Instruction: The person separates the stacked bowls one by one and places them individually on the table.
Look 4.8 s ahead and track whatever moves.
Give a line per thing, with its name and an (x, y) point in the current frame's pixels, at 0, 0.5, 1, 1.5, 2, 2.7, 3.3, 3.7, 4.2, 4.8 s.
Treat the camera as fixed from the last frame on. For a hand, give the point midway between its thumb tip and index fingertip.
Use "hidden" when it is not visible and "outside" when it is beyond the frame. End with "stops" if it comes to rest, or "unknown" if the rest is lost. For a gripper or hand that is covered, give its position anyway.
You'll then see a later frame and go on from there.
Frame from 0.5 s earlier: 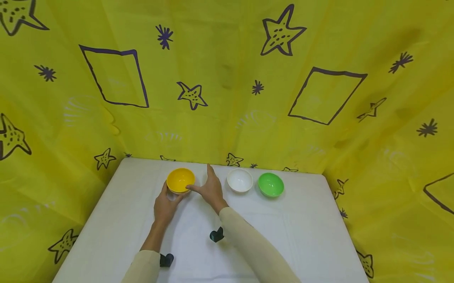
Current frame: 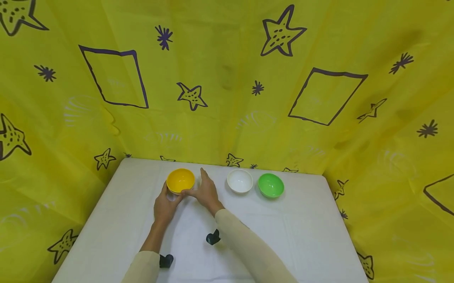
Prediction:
yellow bowl: (181, 181) (181, 181) (180, 181) (180, 181) (180, 181) (182, 181) (183, 176) (190, 174) (200, 170) (206, 171)
right hand: (195, 179) (192, 182) (189, 183) (187, 182) (186, 184) (187, 183) (189, 180) (196, 177) (205, 174) (212, 175)

